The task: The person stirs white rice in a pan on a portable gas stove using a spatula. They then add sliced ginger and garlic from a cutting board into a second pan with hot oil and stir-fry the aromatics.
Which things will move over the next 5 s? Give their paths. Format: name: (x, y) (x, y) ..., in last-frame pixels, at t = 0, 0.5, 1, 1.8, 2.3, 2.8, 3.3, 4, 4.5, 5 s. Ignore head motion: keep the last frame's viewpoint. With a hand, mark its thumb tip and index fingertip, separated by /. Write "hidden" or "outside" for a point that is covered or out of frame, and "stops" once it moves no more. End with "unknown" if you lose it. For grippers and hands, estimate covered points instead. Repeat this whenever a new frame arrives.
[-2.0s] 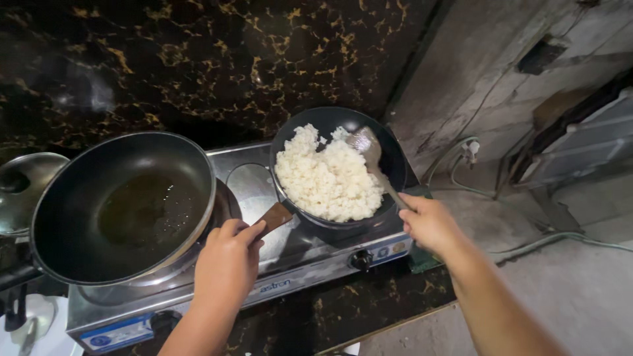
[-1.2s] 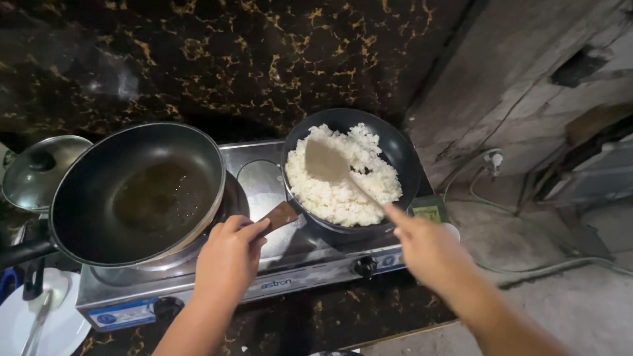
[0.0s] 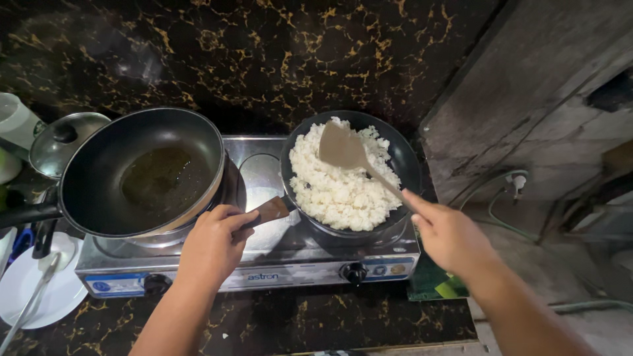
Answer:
brown plastic spatula: (364, 164) (399, 142) (375, 161) (365, 182) (406, 174) (398, 142) (369, 175) (404, 194) (404, 196) (413, 188)
right hand: (411, 218)/(406, 191) (446, 202)/(441, 181) (411, 207)/(407, 187) (415, 234)/(404, 206) (432, 219)/(431, 201) (442, 183)/(434, 160) (449, 210)/(418, 190) (494, 233)/(461, 211) (490, 229)/(447, 203) (492, 226)/(458, 204)

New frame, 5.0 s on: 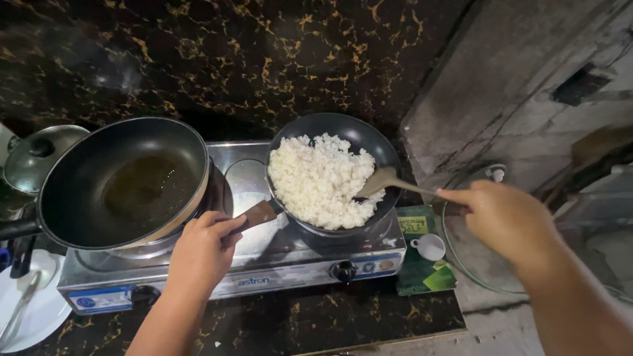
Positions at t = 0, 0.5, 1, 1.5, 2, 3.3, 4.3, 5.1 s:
brown plastic spatula: (396, 182) (356, 189) (321, 174) (321, 161) (402, 151) (363, 147) (349, 191) (373, 155)
right hand: (472, 213)/(439, 195) (432, 216)/(402, 197) (392, 199)/(356, 184) (388, 189)/(357, 174) (442, 192)/(436, 168) (392, 179)/(388, 166) (415, 238)/(400, 216) (407, 200)/(401, 180)

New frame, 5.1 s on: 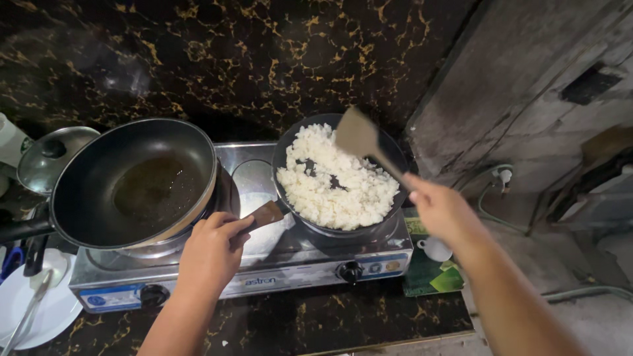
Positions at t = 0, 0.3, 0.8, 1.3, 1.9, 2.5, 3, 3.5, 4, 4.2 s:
brown plastic spatula: (376, 153) (377, 167) (377, 173) (338, 180) (328, 180) (357, 161) (374, 145) (336, 144) (377, 146) (367, 142)
wooden-handled black pan of white rice: (341, 173) (338, 174) (336, 171) (338, 170) (340, 172) (340, 175) (340, 173) (340, 173) (329, 159) (329, 159)
left hand: (247, 238)/(251, 220) (245, 240)/(249, 222) (245, 239)/(249, 221) (247, 239)/(251, 221) (244, 240)/(249, 222) (245, 241)/(249, 224) (244, 239)/(248, 222) (243, 241)/(248, 224) (252, 242)/(250, 215) (253, 251)/(247, 223)
right hand: (410, 197)/(405, 178) (414, 205)/(408, 183) (427, 222)/(417, 198) (393, 223)/(379, 199) (372, 218)/(357, 193) (404, 213)/(396, 190) (413, 195)/(407, 172) (381, 186)/(368, 165) (421, 198)/(418, 171) (414, 201)/(412, 176)

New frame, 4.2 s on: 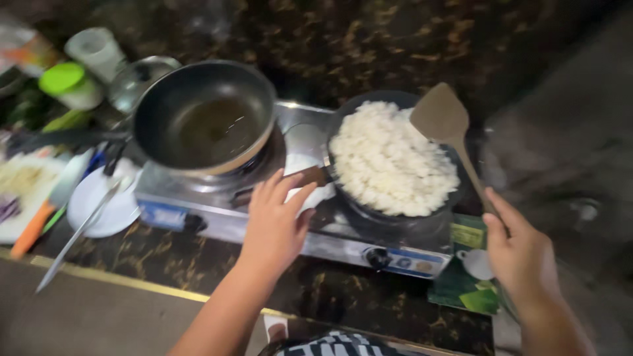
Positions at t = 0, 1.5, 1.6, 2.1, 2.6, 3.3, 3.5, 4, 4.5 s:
brown plastic spatula: (458, 141) (149, 189) (150, 184) (146, 183) (123, 182) stops
silver metal spatula: (101, 205) outside (12, 197) (81, 188) (31, 195) (22, 120) (130, 86) (178, 98) (181, 101)
left hand: (309, 214)/(312, 186) (4, 284)/(3, 266) (18, 264)/(18, 248) (102, 246)/(93, 239) (66, 262)/(66, 257) outside outside (93, 129)/(91, 106) (85, 122)/(82, 98)
right hand: (487, 220)/(494, 192) (155, 228)/(152, 233) (153, 223)/(150, 227) (130, 242)/(147, 221) (73, 250)/(93, 239) (131, 218)/(132, 210) (209, 199)/(213, 190) (238, 192)/(248, 175) (239, 194)/(252, 172)

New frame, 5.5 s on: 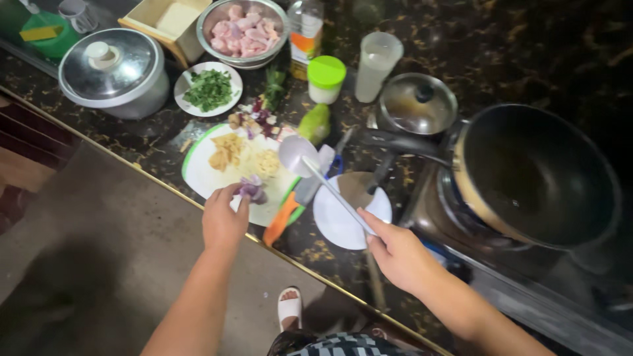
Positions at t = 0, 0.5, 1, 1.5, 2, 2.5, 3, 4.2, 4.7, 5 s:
silver metal spatula: (319, 178) (288, 162) (275, 151) (268, 150) (277, 150) (289, 134) (578, 173) outside outside (588, 249)
pile of sliced ginger: (226, 150) (226, 150) (243, 155) (243, 158) (245, 156) (227, 108) (478, 95) (506, 185) stops
left hand: (248, 200)/(241, 187) (233, 170)/(219, 151) (259, 175)/(244, 134) (254, 163)/(250, 148) (247, 153)/(246, 146) (237, 100)/(236, 94) (515, 107)/(510, 98) (577, 176)/(588, 148) (575, 221)/(602, 204) (473, 292)/(492, 287)
right hand: (370, 239)/(360, 208) (322, 215)/(317, 191) (300, 203)/(298, 181) (294, 202)/(292, 180) (301, 206)/(300, 182) (336, 223)/(331, 189) (606, 314)/(606, 268) outside (596, 317)/(606, 316) (485, 306)/(495, 314)

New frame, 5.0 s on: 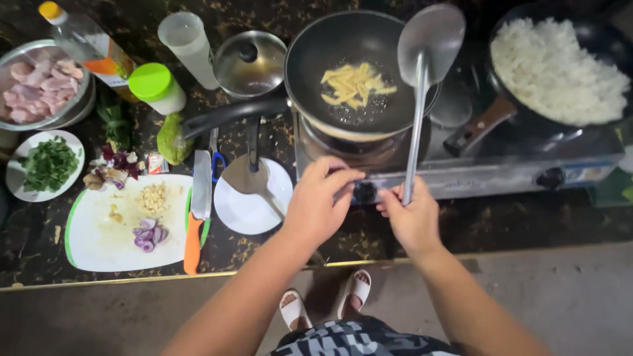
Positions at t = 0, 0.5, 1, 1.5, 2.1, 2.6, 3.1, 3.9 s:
silver metal spatula: (420, 94) (423, 121) (389, 115) (164, 195) (111, 185) (114, 204) (123, 205) (388, 79)
left hand: (349, 189)/(358, 174) (317, 229)/(326, 218) (305, 224)/(310, 210) (166, 244)/(163, 234) (122, 225)/(107, 225) (116, 216)/(111, 217) (58, 199)/(59, 194) (239, 112)/(229, 85)
right hand: (382, 190)/(393, 191) (365, 199)/(383, 203) (362, 201)/(381, 199) (234, 224)/(244, 220) (161, 205)/(151, 191) (166, 223)/(157, 211) (183, 227)/(179, 215) (448, 136)/(428, 100)

